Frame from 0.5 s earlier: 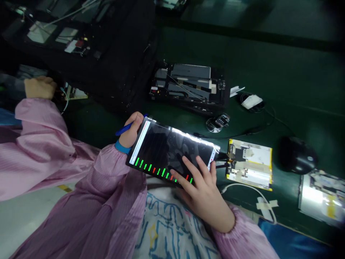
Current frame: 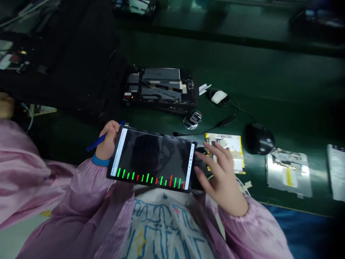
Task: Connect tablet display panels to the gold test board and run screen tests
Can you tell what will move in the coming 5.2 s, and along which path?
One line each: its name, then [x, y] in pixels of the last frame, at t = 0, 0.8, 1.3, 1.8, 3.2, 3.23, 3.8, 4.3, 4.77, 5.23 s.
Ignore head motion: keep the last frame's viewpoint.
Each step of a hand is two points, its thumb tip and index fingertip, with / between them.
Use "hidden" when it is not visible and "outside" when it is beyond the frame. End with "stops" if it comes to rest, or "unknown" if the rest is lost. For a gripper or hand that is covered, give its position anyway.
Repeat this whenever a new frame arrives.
black tablet display panel: [152, 159] [156, 158] [155, 156] [155, 157] [159, 157] [160, 157] [161, 158] [163, 161] stops
blue pen: [105, 137] [105, 136] [107, 135] [107, 135] [119, 134] [119, 134] [122, 135] [119, 136] [116, 139] [117, 140]
white USB cable: [243, 185] [243, 185] [243, 185] [213, 178] [266, 180] [265, 180] [251, 179] [243, 181] [237, 181] [238, 182]
left hand: [112, 124]/[117, 133] [115, 126]/[116, 133] [115, 124]/[116, 131] [118, 125]/[116, 131] [134, 127]/[123, 128] [134, 127]/[123, 128] [135, 125]/[127, 129] [131, 126]/[126, 132] [130, 130]/[125, 135] [131, 131]/[124, 135]
right hand: [197, 169]/[193, 156] [223, 147]/[221, 144] [226, 145]/[223, 138] [210, 181]/[207, 178] [213, 170]/[207, 166] [213, 170]/[206, 166] [208, 167]/[202, 167] [206, 173]/[202, 169] [204, 176]/[200, 173] [204, 180]/[199, 173]

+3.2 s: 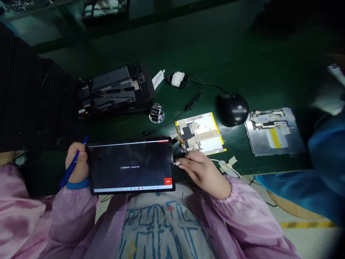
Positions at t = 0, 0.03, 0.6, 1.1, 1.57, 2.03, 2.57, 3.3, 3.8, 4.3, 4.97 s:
white USB cable: [224, 163] [224, 163] [218, 163] [215, 165] [214, 166] [218, 166] [216, 159] stops
black cable with plug: [193, 101] [193, 101] [193, 101] [193, 101] [193, 101] [193, 101] [191, 106] [195, 109] [194, 107] [193, 106] [193, 111]
left hand: [85, 151]/[84, 152] [85, 151]/[84, 152] [86, 148]/[88, 152] [84, 150]/[88, 154] [87, 154]/[90, 157] [87, 154]/[87, 158] [81, 154]/[85, 157] unknown
right hand: [181, 165]/[175, 162] [180, 165]/[175, 162] [176, 163]/[173, 164] [176, 169]/[172, 167] [176, 173]/[172, 170] [176, 177]/[171, 171] [169, 142]/[164, 141] [185, 166]/[182, 163] [177, 167]/[177, 168] [176, 166]/[180, 172] [175, 171]/[171, 171]

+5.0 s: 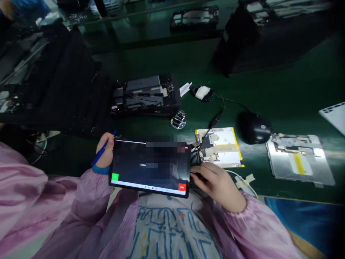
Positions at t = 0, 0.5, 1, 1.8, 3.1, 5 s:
black tablet display panel: [150, 167] [150, 168] [148, 168] [149, 173] [145, 171] [119, 178]
blue pen: [103, 149] [104, 150] [103, 150] [105, 154] [103, 153] [102, 166]
left hand: [112, 137]/[113, 143] [113, 140]/[112, 145] [113, 140]/[112, 145] [111, 143]/[114, 148] [111, 141]/[113, 148] [107, 153]/[109, 158]
right hand: [194, 173]/[189, 173] [194, 174]/[190, 175] [192, 150]/[193, 138] [115, 210]/[108, 186] [204, 158]/[208, 136] unknown

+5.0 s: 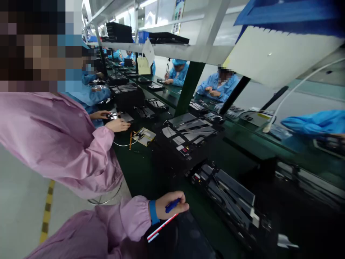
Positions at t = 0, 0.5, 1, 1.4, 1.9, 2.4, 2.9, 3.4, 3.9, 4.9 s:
black tablet display panel: [181, 240] [202, 247] [199, 241] [198, 249] outside outside outside outside outside outside
blue pen: [173, 205] [178, 198] [176, 199] [176, 199] [176, 198] [180, 194] [181, 194] [182, 194] [181, 194] [185, 195]
stack of display panels in black foam: [305, 194] [323, 189] [306, 183] [293, 178] [257, 187] [266, 187] stops
left hand: [193, 208]/[181, 206] [195, 197]/[184, 199] [194, 197]/[183, 199] [193, 198]/[183, 199] [195, 199]/[184, 199] [196, 197]/[187, 199] [198, 197]/[189, 198] [198, 198]/[188, 196] [197, 196]/[189, 196] [202, 200]/[190, 196]

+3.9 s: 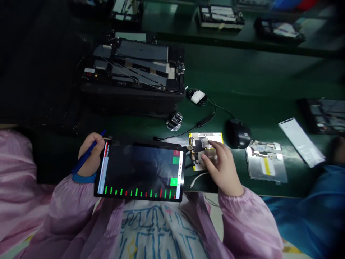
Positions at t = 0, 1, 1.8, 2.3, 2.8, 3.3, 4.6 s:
black tablet display panel: [139, 170] [141, 170] [139, 171] [140, 171] [139, 171] [139, 173] [140, 196]
blue pen: [87, 154] [88, 153] [87, 153] [87, 152] [87, 154] [89, 154] [5, 256]
left hand: [103, 139]/[101, 145] [105, 138]/[101, 145] [102, 139]/[100, 144] [102, 138]/[100, 145] [102, 139]/[100, 145] [103, 140]/[101, 146] [59, 227]/[77, 213]
right hand: [203, 156]/[208, 141] [200, 148]/[204, 135] [196, 152]/[190, 149] [197, 152]/[190, 152] [199, 154]/[196, 155] [197, 155]/[195, 156] [197, 187]/[186, 177]

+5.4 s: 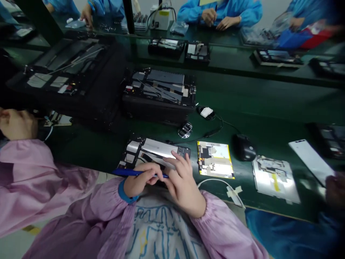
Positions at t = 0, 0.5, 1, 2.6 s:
black tablet display panel: [155, 158] [155, 158] [155, 158] [213, 80]
blue pen: [140, 173] [158, 181] [153, 173] [124, 146]
left hand: [152, 169]/[159, 180] [170, 183]/[171, 184] [164, 170]/[160, 173] [131, 142]/[134, 148]
right hand: [165, 179]/[161, 174] [190, 132]/[188, 137] [178, 173]/[175, 172] [238, 67]/[238, 67]

